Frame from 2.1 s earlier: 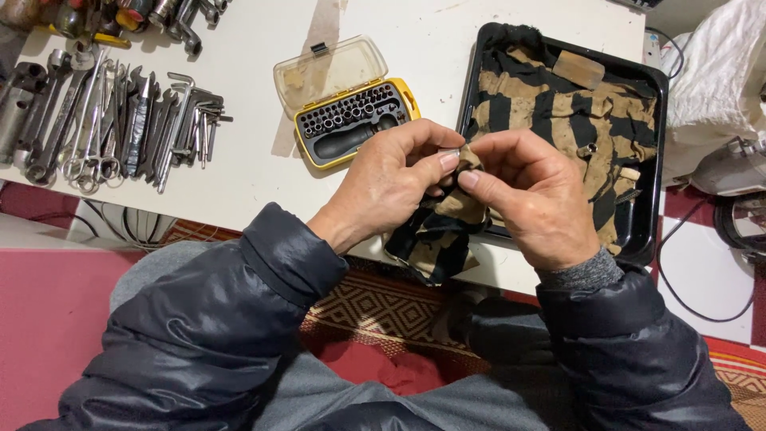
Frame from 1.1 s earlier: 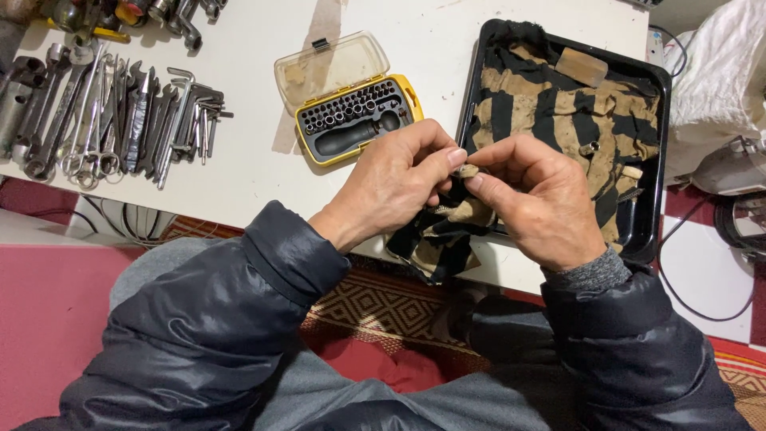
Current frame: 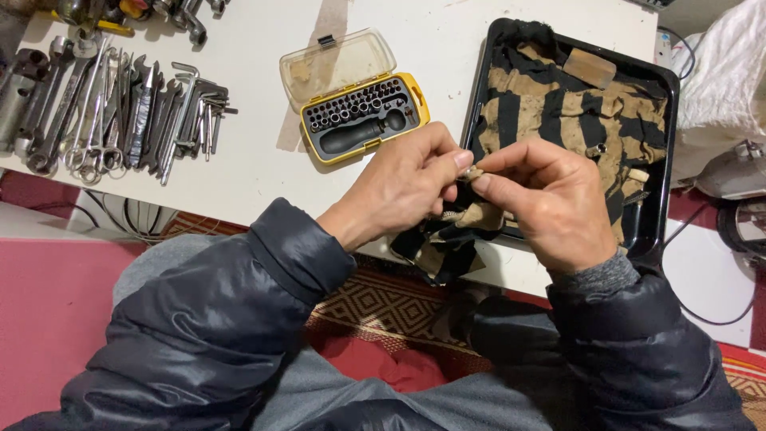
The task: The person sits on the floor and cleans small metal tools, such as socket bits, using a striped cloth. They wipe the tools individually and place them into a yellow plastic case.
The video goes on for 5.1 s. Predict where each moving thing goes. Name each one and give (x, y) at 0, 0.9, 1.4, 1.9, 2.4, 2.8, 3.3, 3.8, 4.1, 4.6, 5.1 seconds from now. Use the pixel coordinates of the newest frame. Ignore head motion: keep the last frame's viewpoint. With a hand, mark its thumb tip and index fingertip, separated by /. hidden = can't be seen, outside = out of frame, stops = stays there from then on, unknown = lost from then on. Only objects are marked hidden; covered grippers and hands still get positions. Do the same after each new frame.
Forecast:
black and tan striped wiping cloth: (445, 237) (427, 214) (429, 213) (431, 211) (432, 209) (430, 210) (425, 209) (426, 209) (425, 209) (436, 221) (419, 224)
yellow socket case with clear lid: (357, 105) (357, 105) (357, 105) (383, 94) (384, 94) (380, 100) (376, 98) (377, 98) (376, 98) (384, 106) (361, 106)
left hand: (460, 157)/(461, 170) (430, 103)/(429, 100) (407, 88)/(403, 72) (404, 100)/(400, 87) (393, 103)/(393, 87) (395, 100)/(392, 92) (395, 98)/(389, 94) (400, 96)/(391, 91) (400, 98)/(390, 94) (403, 78)/(393, 74) (348, 117)/(318, 124)
right hand: (479, 185)/(481, 171) (462, 201)/(456, 188) (464, 197)/(457, 194) (464, 207)/(456, 194) (459, 206)/(457, 203) (456, 209)/(451, 202) (450, 209)/(447, 203) (449, 208)/(443, 201) (450, 213)/(444, 206) (449, 147)/(450, 147) (388, 149)/(392, 103)

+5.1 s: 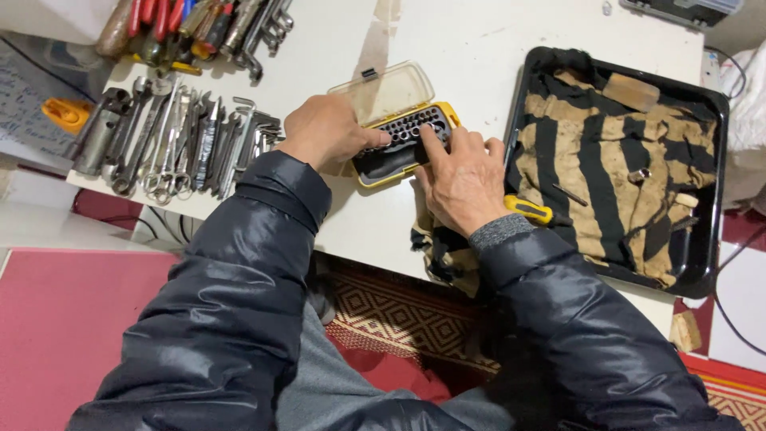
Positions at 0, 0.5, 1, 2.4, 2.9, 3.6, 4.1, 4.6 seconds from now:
yellow socket case with clear lid: (395, 129) (398, 132) (409, 144) (405, 150) (397, 136) stops
small metal socket: (639, 176) (639, 176) (639, 176) (639, 176) (639, 176) (662, 184) (654, 186) (657, 155)
left hand: (382, 137)/(354, 144) (373, 146)/(343, 147) (374, 143)/(348, 159) (396, 146)/(363, 162) (562, 213)/(543, 223) (572, 215)/(562, 221) (568, 211)/(562, 218) (578, 185)/(567, 203)
right hand: (419, 168)/(425, 125) (430, 141)/(442, 125) (428, 144)/(460, 123) (564, 134)/(561, 128) (719, 211)/(729, 199) (655, 194)/(668, 183) (645, 195)/(657, 179) (640, 160)/(647, 143)

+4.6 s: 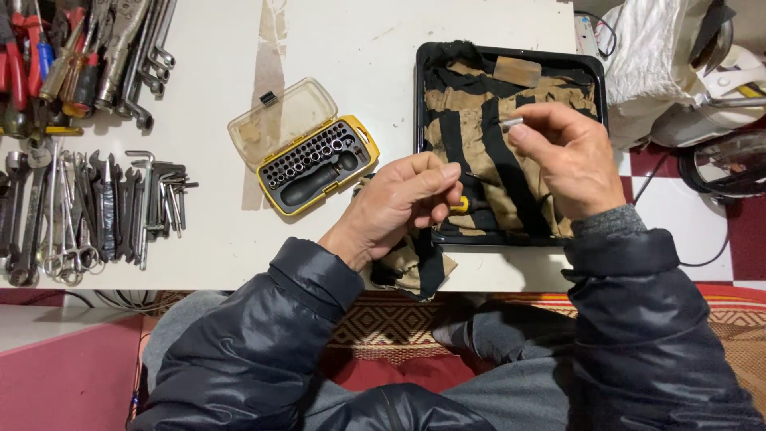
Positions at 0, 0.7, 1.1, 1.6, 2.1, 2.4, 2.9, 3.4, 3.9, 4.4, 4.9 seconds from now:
black and tan striped wiping cloth: (410, 261) (410, 261) (410, 261) (410, 261) (378, 244) (393, 237) (392, 223) (393, 229) (397, 233) (398, 236) (401, 238)
small metal socket: (511, 123) (459, 141) (436, 152) (406, 154) (381, 146) (373, 144) hidden hidden hidden hidden hidden
left hand: (449, 168)/(447, 186) (422, 148)/(428, 168) (416, 144)/(425, 159) (390, 150)/(395, 153) (366, 151)/(367, 140) (354, 142)/(363, 144) (373, 153)/(381, 158) (382, 170)/(387, 161) (380, 174)/(387, 171) (384, 177)/(391, 174) (392, 183)/(396, 183)
right hand: (508, 128)/(510, 111) (461, 148)/(458, 125) (435, 165)/(433, 139) (415, 175)/(417, 141) (373, 233)/(377, 234) (421, 169)/(415, 156) (417, 155)/(418, 157) (400, 179)/(399, 156) (406, 193)/(405, 174) (406, 193)/(412, 178) (427, 187)/(427, 176)

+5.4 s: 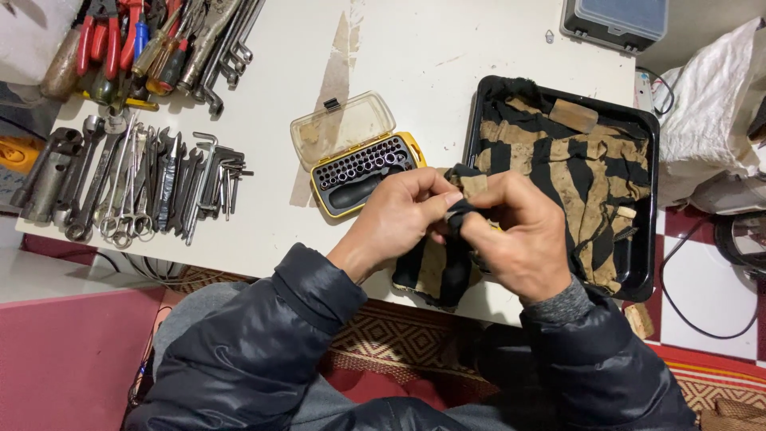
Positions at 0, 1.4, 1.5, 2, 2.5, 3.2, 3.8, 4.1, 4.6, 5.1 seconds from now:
left hand: (451, 199)/(458, 198) (466, 202)/(479, 188) (464, 203)/(471, 187) (466, 202)/(477, 190) (453, 193)/(459, 198) (452, 194)/(457, 201) (450, 177)/(456, 179) (453, 178)/(456, 176) (448, 181)/(453, 157) (462, 192)/(454, 183)
right hand: (465, 217)/(468, 205) (495, 200)/(498, 188) (487, 205)/(495, 191) (491, 204)/(497, 197) (468, 211)/(475, 205) (475, 217)/(479, 205) (496, 192)/(503, 181) (467, 202)/(474, 185) (483, 194)/(486, 172) (500, 185)/(502, 172)

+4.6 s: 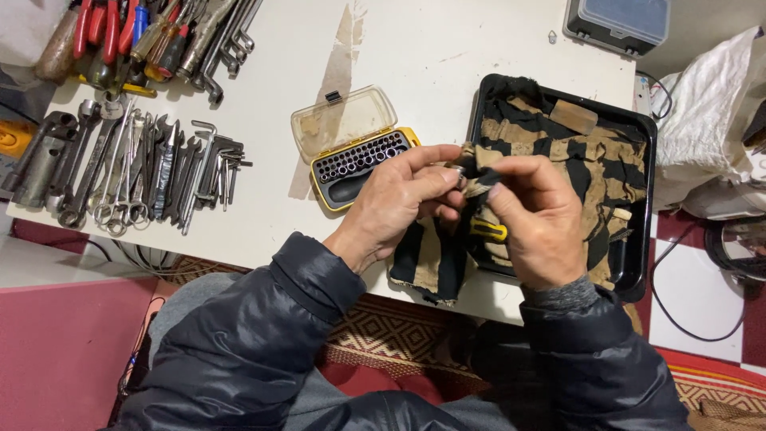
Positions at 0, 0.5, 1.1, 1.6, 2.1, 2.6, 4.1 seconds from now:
small metal socket: (458, 175) (469, 193) (465, 189) (462, 187) (463, 191) hidden hidden
left hand: (451, 174)/(456, 151) (465, 185)/(457, 176) (462, 180)/(461, 180) (451, 173)/(458, 181) (459, 186)/(463, 175) (458, 187)/(467, 184) (446, 177)/(449, 197)
right hand: (486, 188)/(490, 166) (502, 180)/(505, 167) (486, 187)/(492, 176) (478, 196)/(478, 177) (485, 200)/(477, 181) (481, 206)/(475, 187) (463, 192)/(456, 178)

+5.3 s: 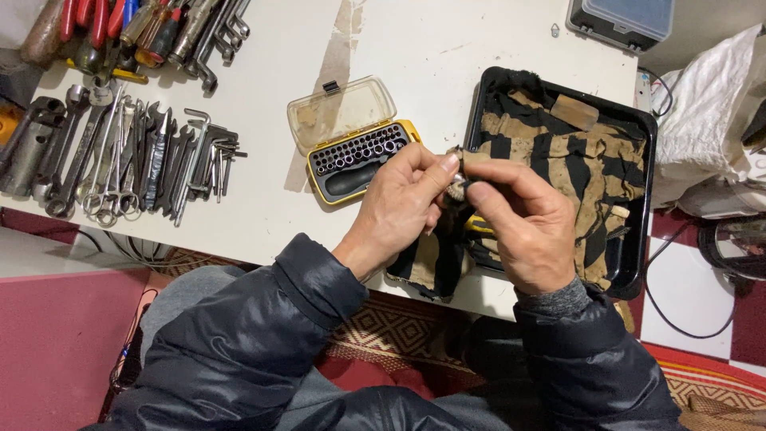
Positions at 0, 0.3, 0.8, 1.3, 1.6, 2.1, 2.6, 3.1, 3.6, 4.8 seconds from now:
black and tan striped wiping cloth: (436, 249) (439, 249) (440, 250) (437, 250) (438, 249) (436, 251) (436, 251) (440, 254) (444, 236) (436, 244)
left hand: (450, 156)/(447, 175) (448, 162)/(448, 181) (461, 171)/(457, 185) (458, 168)/(455, 191) (459, 179)/(459, 186) (451, 173)/(453, 189) (448, 179)/(451, 188) (459, 187)/(462, 183) (443, 158)/(446, 163) (450, 180)/(451, 184)
right hand: (469, 193)/(468, 166) (461, 196)/(466, 170) (472, 189)/(472, 177) (463, 188)/(464, 178) (478, 183)/(477, 171) (463, 187)/(465, 180) (458, 195)/(463, 181) (473, 191)/(477, 180) (502, 181)/(515, 150) (467, 196)/(475, 180)

